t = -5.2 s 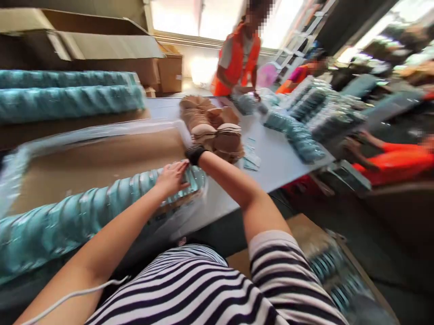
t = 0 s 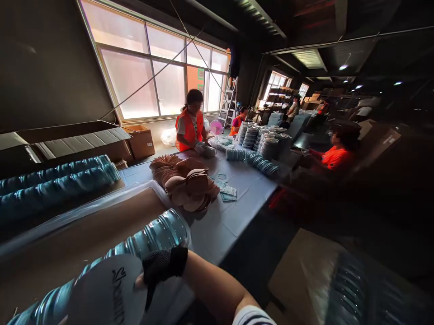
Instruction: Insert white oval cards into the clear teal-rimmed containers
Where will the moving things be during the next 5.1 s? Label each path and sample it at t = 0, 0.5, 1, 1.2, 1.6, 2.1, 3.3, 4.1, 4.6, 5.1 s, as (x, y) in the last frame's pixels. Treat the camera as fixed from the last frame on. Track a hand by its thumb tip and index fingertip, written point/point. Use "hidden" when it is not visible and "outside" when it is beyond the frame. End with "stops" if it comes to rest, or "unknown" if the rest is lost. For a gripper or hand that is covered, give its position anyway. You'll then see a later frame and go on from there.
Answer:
stack of white oval cards: hidden (132, 280) (145, 247) (142, 249) (148, 216) (170, 204) (166, 214) (157, 213) stops

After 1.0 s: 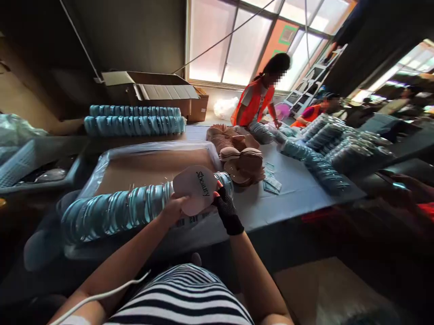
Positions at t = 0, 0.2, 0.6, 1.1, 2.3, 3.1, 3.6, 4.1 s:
stack of white oval cards: (195, 190) (192, 190) (200, 169) (218, 168) (215, 174) (205, 170) stops
left hand: (191, 193)/(190, 190) (191, 194)/(190, 190) (201, 171)/(199, 166) (221, 167)/(217, 163) (219, 174)/(217, 171) (208, 169)/(204, 165) stops
right hand: (214, 190)/(215, 178) (206, 197)/(208, 185) (250, 199)/(249, 203) (233, 193)/(235, 192) (232, 176)/(234, 168) (217, 196)/(220, 196) (216, 196)/(211, 202) (216, 194)/(212, 199)

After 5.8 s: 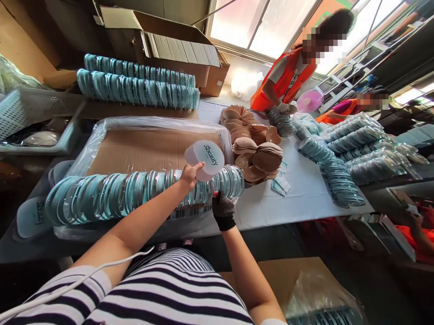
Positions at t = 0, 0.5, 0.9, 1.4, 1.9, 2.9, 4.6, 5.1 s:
stack of white oval cards: (205, 160) (205, 158) (197, 170) (187, 160) (185, 161) (187, 166) hidden hidden
left hand: (205, 162)/(203, 156) (206, 162)/(203, 156) (198, 177)/(197, 173) (184, 161)/(184, 157) (186, 165)/(186, 160) (183, 172)/(183, 167) unknown
right hand: (215, 192)/(214, 194) (212, 193)/(207, 192) (208, 181)/(210, 171) (208, 219)/(211, 215) (201, 200)/(201, 198) (203, 180)/(210, 165) (181, 199)/(183, 197) (176, 197)/(176, 198)

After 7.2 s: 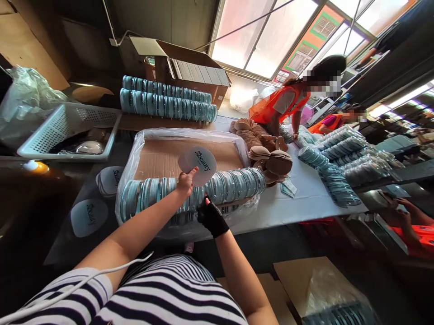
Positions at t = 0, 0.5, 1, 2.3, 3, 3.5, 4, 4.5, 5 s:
stack of white oval cards: (197, 165) (201, 165) (190, 172) (181, 167) (184, 173) (163, 164) stops
left hand: (198, 167)/(195, 164) (201, 169)/(199, 168) (192, 174)/(191, 171) (180, 167)/(180, 164) (179, 177)/(180, 174) (162, 164)/(162, 161) (160, 165)/(162, 162) (163, 167)/(165, 166) (163, 166)/(164, 165)

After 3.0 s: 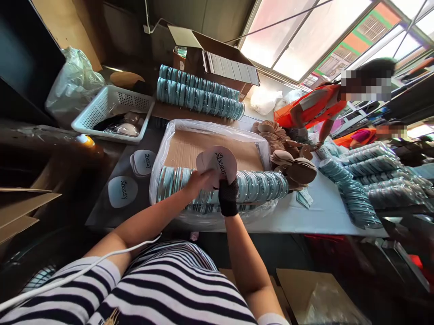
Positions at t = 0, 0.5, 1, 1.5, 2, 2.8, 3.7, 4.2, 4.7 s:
stack of white oval cards: (216, 167) (197, 156) (197, 157) (197, 156) (198, 156) (200, 159) (185, 154) (184, 154) (173, 152)
white oval card: hidden hidden hidden hidden hidden hidden (193, 215) (189, 191) hidden
left hand: (212, 170)/(211, 168) (197, 156)/(195, 153) (196, 156)/(195, 154) (198, 158)/(197, 158) (197, 158)/(196, 157) (196, 167)/(196, 162) (182, 154)/(180, 150) (181, 154)/(179, 150) (171, 151)/(172, 149)
right hand: (224, 178)/(224, 171) (207, 208)/(206, 202) (204, 199)/(203, 201) (201, 195)/(197, 196) (200, 185)/(197, 189) (215, 198)/(217, 189) (198, 222)/(201, 211) (193, 199)/(194, 199) (181, 204)/(181, 203)

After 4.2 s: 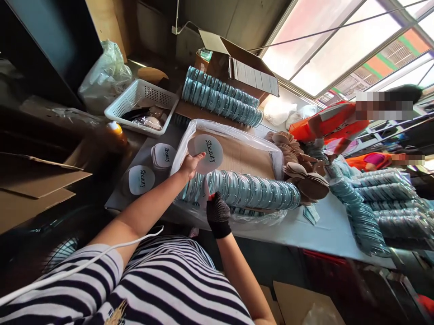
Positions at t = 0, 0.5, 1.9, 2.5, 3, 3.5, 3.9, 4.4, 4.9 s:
stack of white oval cards: (206, 153) (196, 150) (194, 151) (191, 152) (185, 153) (168, 161) (154, 168) (142, 180) (142, 180)
white oval card: hidden hidden (196, 211) (191, 186) hidden hidden hidden hidden hidden
left hand: (206, 153)/(202, 148) (197, 148)/(195, 147) (193, 149)/(191, 147) (189, 151)/(188, 152) (182, 152)/(181, 151) unknown
right hand: (210, 197)/(210, 198) (198, 200)/(198, 199) (203, 216)/(201, 203) (196, 194)/(195, 194) (189, 195)/(187, 193) (187, 190)/(186, 192) (187, 194)/(189, 200) (194, 206)/(192, 211) (212, 227)/(210, 227)

